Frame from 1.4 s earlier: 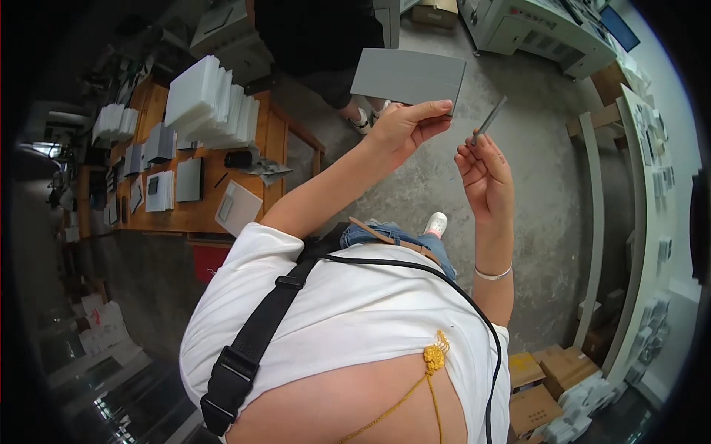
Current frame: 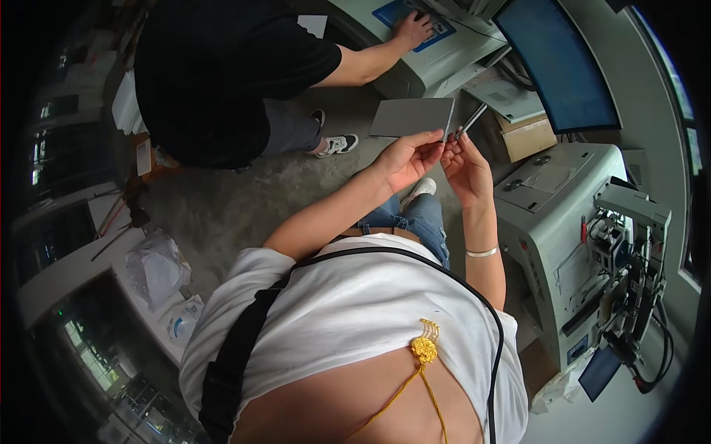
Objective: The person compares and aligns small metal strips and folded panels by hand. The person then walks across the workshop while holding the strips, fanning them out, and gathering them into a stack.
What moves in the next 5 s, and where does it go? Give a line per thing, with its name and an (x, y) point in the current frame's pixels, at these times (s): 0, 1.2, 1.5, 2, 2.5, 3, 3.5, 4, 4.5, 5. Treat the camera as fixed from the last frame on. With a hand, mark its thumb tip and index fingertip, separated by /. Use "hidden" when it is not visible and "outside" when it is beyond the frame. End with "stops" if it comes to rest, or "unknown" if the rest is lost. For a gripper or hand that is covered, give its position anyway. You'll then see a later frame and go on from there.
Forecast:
grey scored rectangular panel: (412, 118) (452, 44) (449, 58) (436, 56) stops
narrow stack of grey metal strips: (472, 119) (496, 53) (489, 55) (478, 59) (503, 61) (497, 52) (495, 49) (498, 50) (479, 62) (477, 66)
left hand: (436, 132)/(436, 132) (476, 58)/(478, 58) (470, 67)/(472, 68) (459, 66)/(461, 67) (467, 70)/(468, 67) (470, 73)/(464, 65) (467, 72)/(465, 67) stops
right hand: (467, 136)/(458, 133) (496, 65)/(487, 62) unknown

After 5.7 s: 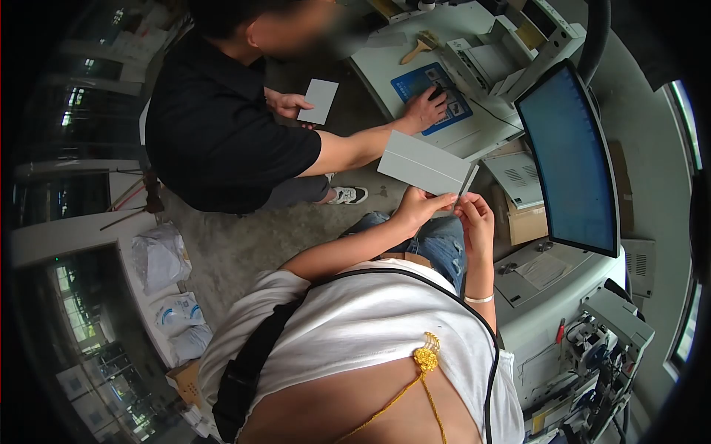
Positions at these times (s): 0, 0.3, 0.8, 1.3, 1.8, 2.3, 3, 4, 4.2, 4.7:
grey scored rectangular panel: (424, 164) (425, 165) (420, 175) (374, 193) (318, 268) (226, 335) (151, 304) (105, 188) (106, 168) (114, 125)
narrow stack of grey metal strips: (471, 186) (473, 187) (468, 199) (460, 219) (414, 243) (244, 296) (162, 253) (157, 138) stops
left hand: (453, 196)/(454, 190) (452, 197)/(454, 191) (446, 210)/(447, 204) (400, 231)/(402, 221) (361, 286)/(358, 277) (242, 332)/(241, 325) (154, 295)/(154, 294) (109, 188)/(109, 186) (110, 170)/(110, 168) (115, 130)/(117, 128)

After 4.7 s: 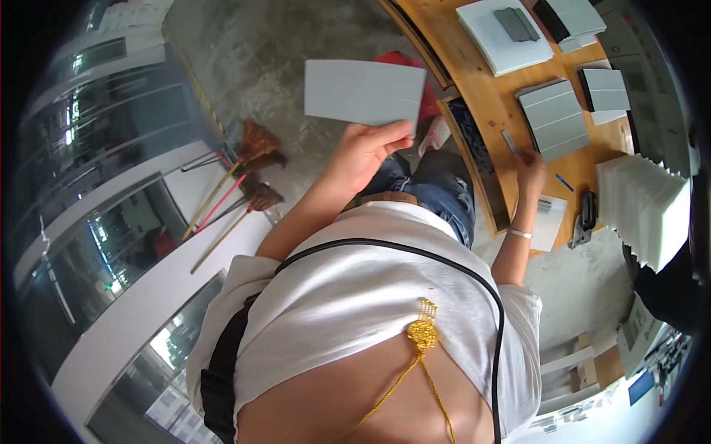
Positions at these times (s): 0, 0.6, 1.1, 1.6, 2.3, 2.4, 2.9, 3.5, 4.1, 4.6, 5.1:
grey scored rectangular panel: (364, 93) (403, 55) (373, 54) (389, 56) (397, 47) (397, 44) (399, 18) (432, 39) (438, 31) stops
bundle of thin grey metal strips: hidden hidden hidden (462, 114) (485, 96) (484, 93) (483, 94) (494, 120) (497, 115) (497, 119) (500, 173)
left hand: (399, 126)/(402, 114) (444, 111)/(450, 104) (399, 111)/(411, 99) (412, 124)/(420, 115) (393, 75)/(425, 70) (388, 72)/(421, 67) (416, 53)/(426, 53) (437, 66)/(440, 64) (443, 51)/(443, 54) (460, 62)/(456, 55) (475, 167)/(481, 165)
right hand: (518, 156)/(525, 152) (448, 124)/(458, 108) (416, 120)/(426, 106) (431, 139)/(439, 123) (488, 111)/(491, 108) (487, 108)/(490, 105) (487, 109)/(490, 108) (492, 137)/(498, 136) (493, 135)/(500, 133) (504, 150)/(509, 143) (512, 191)/(541, 183)

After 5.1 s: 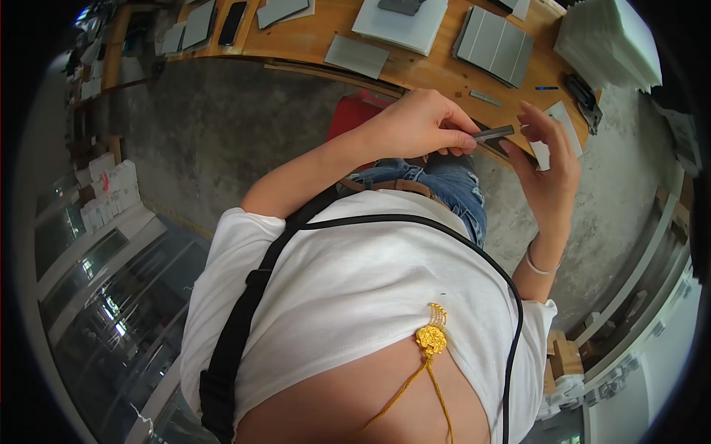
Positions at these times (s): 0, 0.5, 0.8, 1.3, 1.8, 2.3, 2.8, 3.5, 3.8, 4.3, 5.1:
bundle of thin grey metal strips: (492, 134) (536, 223) (532, 246) (536, 247) (541, 244) (542, 240) (534, 237) (519, 222) (514, 227) (521, 222) (531, 217)
single thin grey metal strip: hidden hidden hidden hidden hidden hidden hidden hidden hidden (557, 233) (573, 220)
left hand: (469, 147)/(473, 140) (506, 244)/(513, 234) (503, 264)/(512, 254) (506, 266)/(518, 255) (510, 265)/(520, 254) (513, 256)/(524, 247) (507, 252)/(514, 238) (497, 234)/(499, 222) (493, 238)/(496, 225) (499, 234)/(503, 219) (509, 228)/(510, 213)
right hand: (512, 141)/(526, 114) (515, 226)/(528, 229) (515, 250)/(526, 256) (523, 254)/(529, 260) (528, 248)/(535, 251) (535, 245)/(539, 246) (546, 238)/(547, 235) (598, 235)/(600, 212) (520, 215)/(535, 217) (534, 214)/(543, 220) (552, 207)/(556, 207)

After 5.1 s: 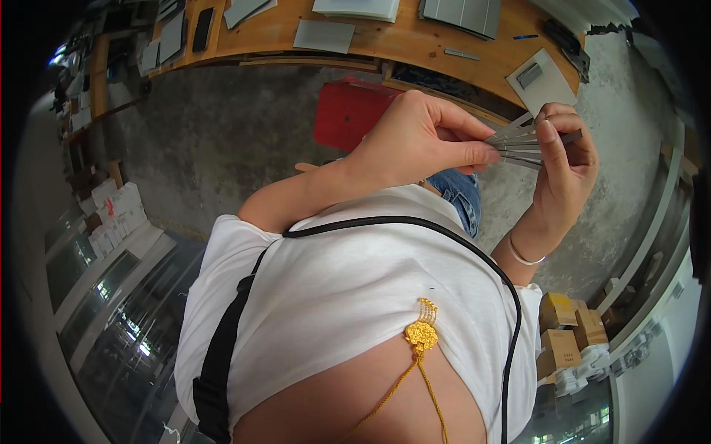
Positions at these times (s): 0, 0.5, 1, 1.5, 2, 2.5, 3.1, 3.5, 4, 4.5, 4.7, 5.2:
bundle of thin grey metal strips: (515, 142) (493, 95) (487, 81) (483, 76) (471, 60) (469, 56) (433, 32) (435, 21) (486, 35) (536, 134) (571, 190) (659, 170)
single thin grey metal strip: (568, 138) (571, 127) (539, 106) (535, 102) (533, 100) (531, 94) (533, 67) (533, 50) (533, 30) (621, 119) (633, 190) (668, 180)
left hand: (491, 158)/(491, 144) (469, 113)/(474, 108) (460, 101)/(467, 91) (460, 101)/(463, 86) (453, 90)/(456, 72) (451, 85)/(453, 68) (418, 55)/(423, 42) (425, 46)/(429, 35) (485, 63)/(480, 47) (532, 157)/(530, 150) (566, 209)/(566, 202) (656, 186)/(654, 178)
right hand: (538, 125)/(543, 126) (595, 105)/(585, 92) (511, 93)/(514, 87) (503, 87)/(507, 83) (506, 80)/(510, 89) (503, 75)/(504, 76) (473, 77)/(471, 75) (463, 84)/(462, 75) (519, 43)/(519, 37) (633, 117)/(630, 113) (646, 178)/(643, 173) (673, 178)/(673, 174)

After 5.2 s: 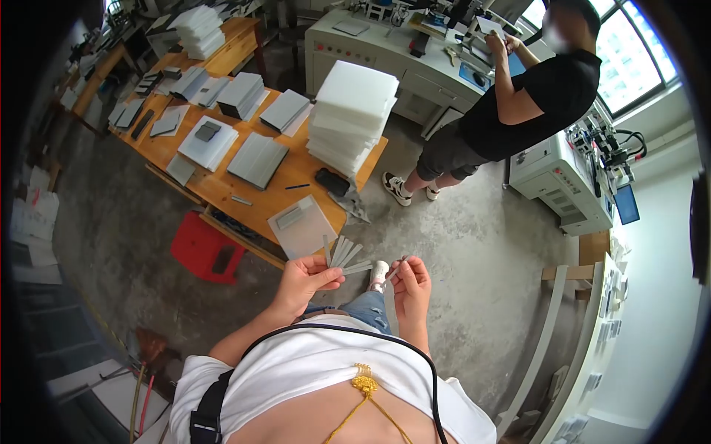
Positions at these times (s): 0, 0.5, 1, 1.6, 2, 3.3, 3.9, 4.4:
bundle of thin grey metal strips: (345, 255) (471, 189) (468, 174) (464, 159) (471, 151) hidden (465, 142) (464, 143)
single thin grey metal strip: (394, 270) (530, 139) (531, 145) (531, 126) (542, 118) (530, 110) stops
left hand: (337, 272)/(340, 267) (471, 202)/(469, 199) (468, 186)/(467, 184) (465, 169)/(462, 166) (474, 161)/(470, 158) unknown
right hand: (405, 265)/(405, 261) (537, 135)/(535, 130) (537, 141)/(534, 134) (539, 122)/(534, 116) (551, 112)/(546, 98) (538, 104)/(536, 96) stops

